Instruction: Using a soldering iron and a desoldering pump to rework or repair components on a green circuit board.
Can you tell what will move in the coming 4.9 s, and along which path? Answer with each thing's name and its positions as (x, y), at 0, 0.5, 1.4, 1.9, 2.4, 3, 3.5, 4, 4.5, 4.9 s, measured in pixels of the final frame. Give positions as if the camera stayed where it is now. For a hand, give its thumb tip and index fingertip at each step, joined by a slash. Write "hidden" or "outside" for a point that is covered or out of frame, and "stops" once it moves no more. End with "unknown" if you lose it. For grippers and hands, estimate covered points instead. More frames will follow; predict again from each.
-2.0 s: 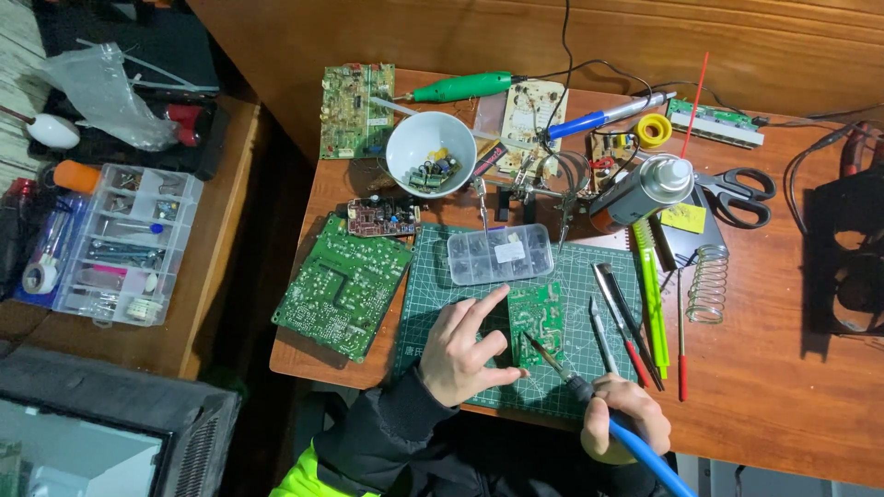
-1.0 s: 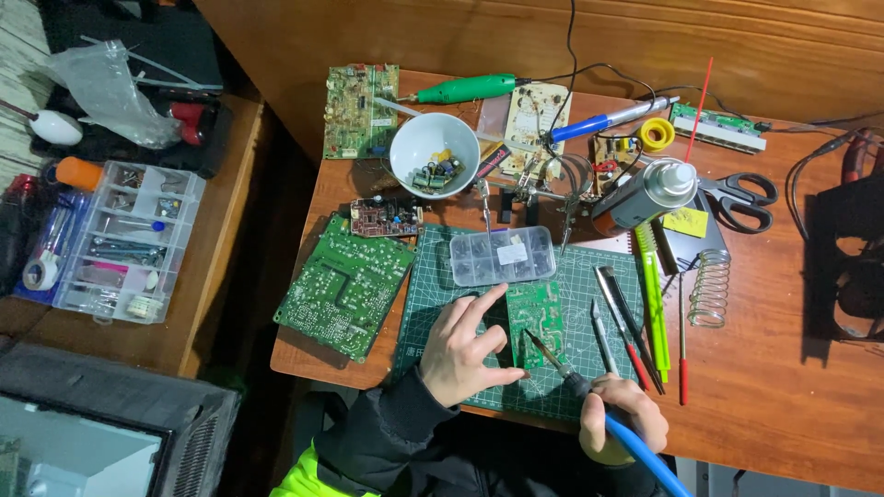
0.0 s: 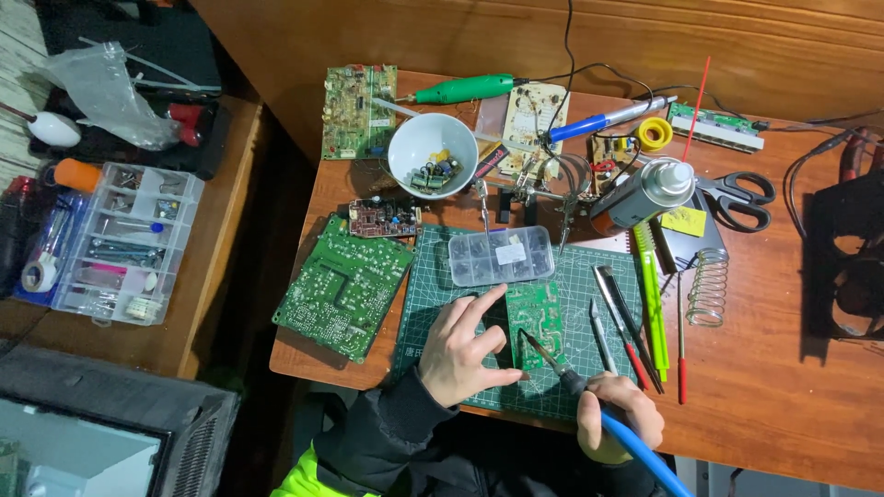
right hand: (589, 393)/(597, 394) (608, 397)/(615, 402) (594, 391)/(600, 396) (596, 392)/(603, 399) (596, 392)/(601, 398) (596, 392)/(601, 398) (595, 393)/(601, 398) (593, 392)/(599, 397) (593, 392)/(600, 398) (600, 397)/(605, 402)

